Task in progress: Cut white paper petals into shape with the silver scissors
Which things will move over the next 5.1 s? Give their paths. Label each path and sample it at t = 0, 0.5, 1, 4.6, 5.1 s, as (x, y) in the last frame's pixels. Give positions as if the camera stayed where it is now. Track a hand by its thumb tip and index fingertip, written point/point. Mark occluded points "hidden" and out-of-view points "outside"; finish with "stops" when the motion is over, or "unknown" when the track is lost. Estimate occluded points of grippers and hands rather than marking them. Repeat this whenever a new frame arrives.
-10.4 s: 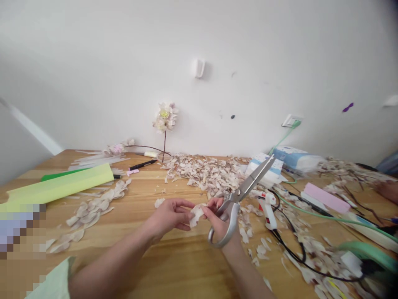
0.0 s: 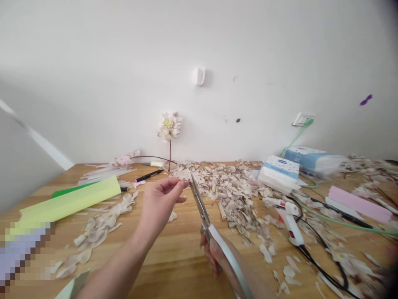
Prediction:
white paper petal: (185, 176) (185, 178) (183, 178) (172, 187) (172, 188)
left hand: (187, 179)/(187, 184) (187, 180)/(181, 186) (185, 182)/(178, 185) (178, 184)/(174, 192) (179, 186)/(175, 194)

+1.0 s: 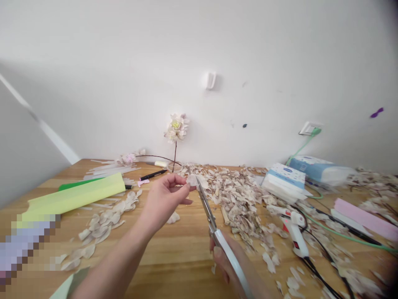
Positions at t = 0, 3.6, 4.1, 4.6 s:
white paper petal: (192, 180) (180, 188) (181, 189) (184, 191)
left hand: (194, 183)/(187, 186) (187, 186)/(183, 193) (188, 187)/(184, 196) (190, 191)/(185, 198)
right hand: (208, 244)/(210, 253) (211, 259)/(212, 263) (213, 251)/(212, 255) (213, 236)/(210, 224)

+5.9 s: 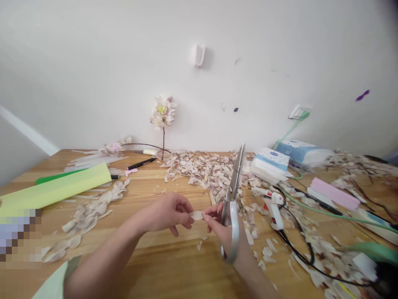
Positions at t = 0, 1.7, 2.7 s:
white paper petal: (197, 216) (201, 206) (200, 207)
left hand: (192, 221)/(194, 219) (202, 204)/(206, 208) (192, 194)/(200, 206)

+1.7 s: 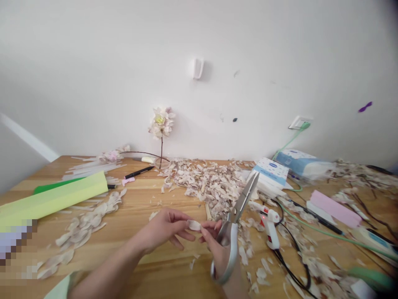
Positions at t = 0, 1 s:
left hand: (195, 225)/(199, 227) (186, 213)/(194, 225)

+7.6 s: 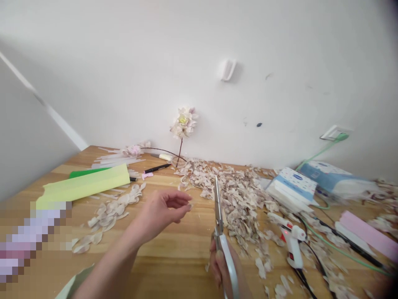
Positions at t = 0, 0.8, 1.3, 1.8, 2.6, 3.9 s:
silver scissors with white-grey handles: (220, 232) (232, 229) (244, 235) (256, 241) (221, 215) (218, 218)
white paper petal: hidden (174, 216) (174, 216) (182, 208) (199, 226) (196, 234)
left hand: (193, 207)/(192, 203) (129, 195)/(128, 188) (176, 208)/(181, 201) (182, 213)/(183, 202) (196, 221)/(196, 220) (203, 240)/(204, 237)
right hand: (210, 243)/(205, 251) (224, 238)/(221, 244) unknown

